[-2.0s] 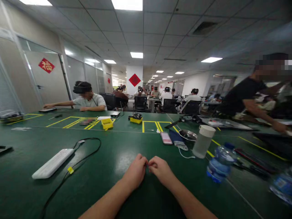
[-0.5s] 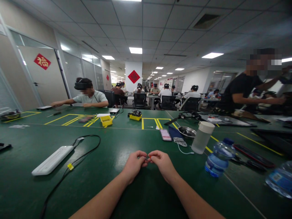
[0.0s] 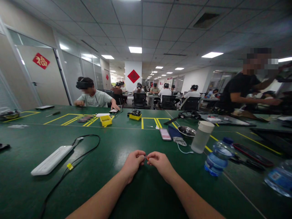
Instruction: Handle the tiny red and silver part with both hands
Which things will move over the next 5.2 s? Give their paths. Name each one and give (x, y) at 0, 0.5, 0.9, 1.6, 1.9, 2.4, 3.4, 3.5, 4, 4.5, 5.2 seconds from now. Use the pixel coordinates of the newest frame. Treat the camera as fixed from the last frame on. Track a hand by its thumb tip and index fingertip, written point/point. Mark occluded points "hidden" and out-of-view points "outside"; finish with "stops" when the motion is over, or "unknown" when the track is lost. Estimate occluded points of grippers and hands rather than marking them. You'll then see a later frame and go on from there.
left hand: (146, 158)/(146, 155) (145, 158)/(146, 155) (146, 159)/(147, 155) (146, 161)/(147, 155) (146, 161)/(147, 155) (147, 162)/(148, 156) (148, 162)/(149, 159) (148, 162)/(149, 159) (149, 163)/(149, 160) (147, 163)/(149, 159) (148, 161)/(150, 159)

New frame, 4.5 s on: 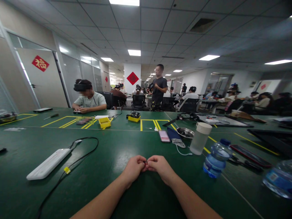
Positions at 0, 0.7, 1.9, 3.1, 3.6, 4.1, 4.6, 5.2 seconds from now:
left hand: (145, 166)/(148, 162) (147, 164)/(149, 161) (144, 162)/(146, 158) (144, 157)/(147, 159) (143, 156)/(146, 159) (145, 161)/(146, 158) stops
right hand: (147, 164)/(147, 163) (148, 163)/(147, 162) (150, 162)/(148, 160) (150, 155)/(148, 160) (150, 156)/(148, 160) (150, 161)/(148, 160) stops

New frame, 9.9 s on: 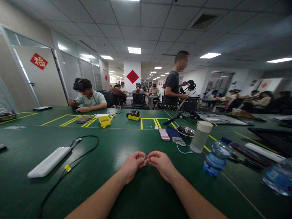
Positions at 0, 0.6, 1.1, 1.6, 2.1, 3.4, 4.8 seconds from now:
left hand: (146, 160)/(146, 157) (147, 160)/(146, 157) (147, 161)/(149, 158) (147, 160)/(148, 157) (147, 155)/(149, 157) (146, 163)/(146, 161) (122, 147)/(119, 152)
right hand: (150, 158)/(150, 156) (149, 159)/(149, 156) (148, 161)/(149, 158) (148, 163)/(147, 157) (149, 163)/(144, 156) (149, 160)/(146, 153) (149, 160)/(146, 160)

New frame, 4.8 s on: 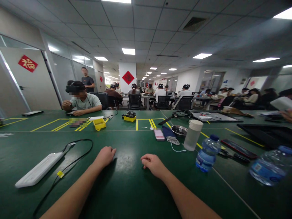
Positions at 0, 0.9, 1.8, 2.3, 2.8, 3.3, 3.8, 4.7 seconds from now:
left hand: (116, 149)/(113, 155) (137, 170)/(141, 163) (136, 165)/(138, 164) (137, 167)/(140, 163) (139, 163)/(139, 158) stops
right hand: (143, 161)/(140, 161) (144, 168)/(139, 162) (143, 168)/(141, 167) (144, 165)/(140, 163) (142, 164)/(141, 161) (145, 153)/(142, 159) (143, 161)/(141, 160) (146, 151)/(142, 159)

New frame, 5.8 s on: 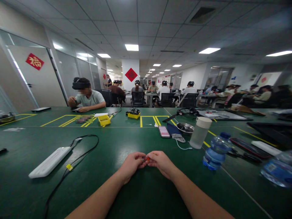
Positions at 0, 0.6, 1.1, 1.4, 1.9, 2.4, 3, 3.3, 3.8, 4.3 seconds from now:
right hand: (148, 154)/(146, 158) (148, 155)/(146, 158) (148, 161)/(146, 158) stops

